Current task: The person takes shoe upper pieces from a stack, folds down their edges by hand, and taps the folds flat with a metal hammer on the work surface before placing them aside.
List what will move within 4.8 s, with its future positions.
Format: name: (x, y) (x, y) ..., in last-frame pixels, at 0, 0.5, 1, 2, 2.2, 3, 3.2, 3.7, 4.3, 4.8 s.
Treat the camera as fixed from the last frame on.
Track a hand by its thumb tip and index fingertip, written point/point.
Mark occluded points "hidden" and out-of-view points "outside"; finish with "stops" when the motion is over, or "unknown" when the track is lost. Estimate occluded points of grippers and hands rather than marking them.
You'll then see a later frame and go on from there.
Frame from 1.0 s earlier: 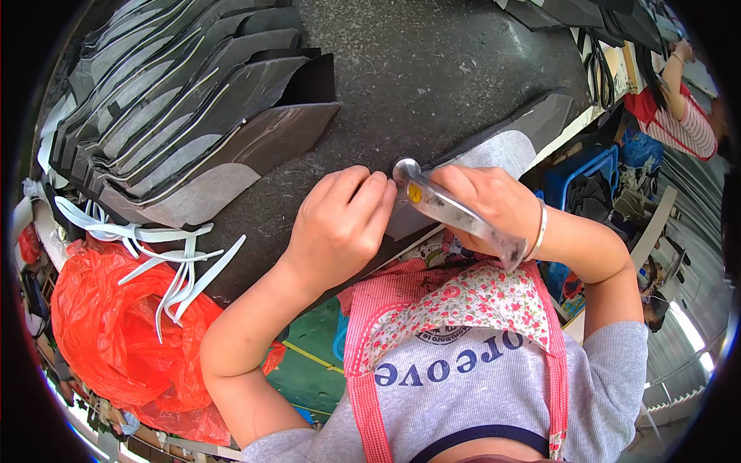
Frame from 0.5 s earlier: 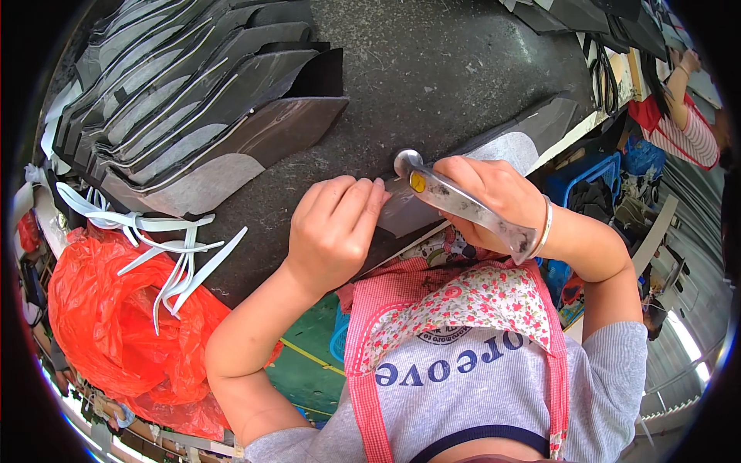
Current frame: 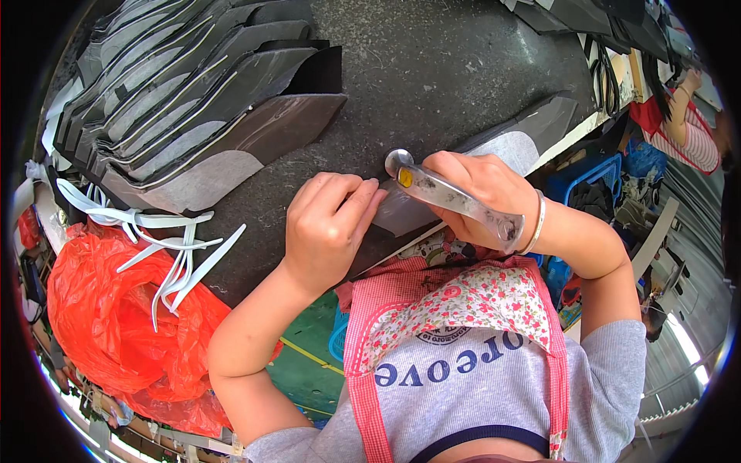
metal hammer with yellow spot: (449, 198) (437, 215) (576, 158) (420, 111) (320, 66) (583, 156) (531, 114) (561, 141) (565, 132) (556, 135)
dark shoe upper piece with grey patch: (484, 160) (485, 161) (491, 161) (196, 175) (199, 175) (253, 114) stops
dark shoe upper piece with grey patch: hidden hidden outside outside outside (487, 204) (465, 170) (496, 163) (513, 153) (514, 156)
left hand: (372, 199)/(371, 185) (374, 219)/(376, 194) (493, 202)/(508, 151) (218, 158)/(186, 149) (268, 140)/(242, 123) (418, 202)/(383, 205) (481, 157)/(461, 134) (504, 117)/(508, 99) (499, 123)/(508, 103) (492, 136)/(495, 118)
right hand: (436, 202)/(429, 174) (435, 223)/(430, 185) (547, 150)/(552, 130) (384, 127)/(408, 70) (312, 95)/(323, 16) (545, 158)/(573, 135) (527, 118)/(543, 105) (548, 147)/(554, 118) (545, 132)/(542, 111) (538, 142)/(537, 120)

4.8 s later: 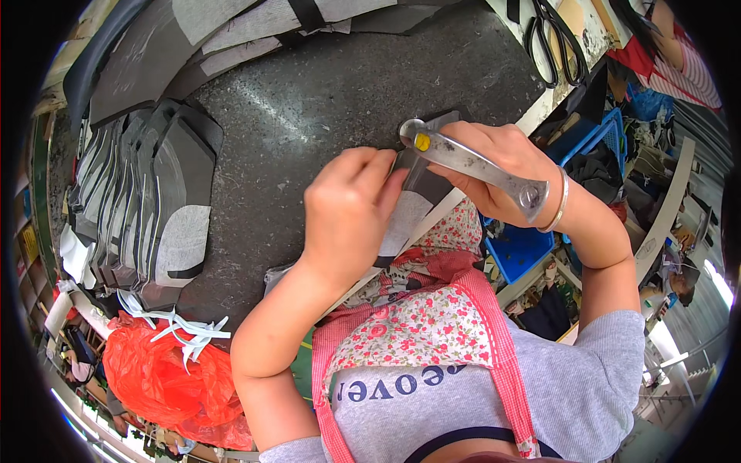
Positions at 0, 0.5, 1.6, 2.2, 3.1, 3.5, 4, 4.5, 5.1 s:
metal hammer with yellow spot: (469, 161) (462, 172) (443, 217) (406, 250) (370, 290) (362, 290) (347, 299) (345, 306) (474, 232)
dark shoe upper piece with grey patch: (396, 220) (388, 229) (375, 242) (362, 253) (349, 265) (338, 267) (330, 271) (330, 274) (378, 232)
left hand: (390, 186)/(388, 163) (384, 198)/(382, 180) (355, 238)/(355, 224) (336, 257)/(331, 245) (309, 283)/(303, 276) (300, 289)/(292, 283) (291, 290)/(279, 284) (296, 304)/(288, 289) (393, 253)/(382, 221)
right hand: (445, 177)/(433, 154) (441, 182)/(428, 167) (418, 226)/(405, 200) (399, 259)/(381, 230) (364, 302)/(345, 273) (361, 299)/(341, 274) (349, 308)/(331, 285) (340, 310)/(319, 289) (424, 226)/(417, 206)

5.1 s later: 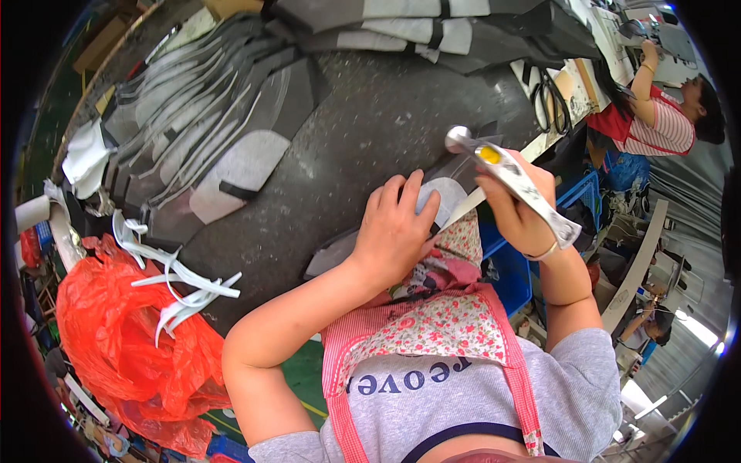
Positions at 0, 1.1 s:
metal hammer with yellow spot: (516, 183) (344, 131)
dark shoe upper piece with grey patch: (426, 208) (236, 187)
left hand: (432, 232)/(435, 196) (275, 148)/(253, 127)
right hand: (482, 182)/(483, 163) (326, 133)/(342, 111)

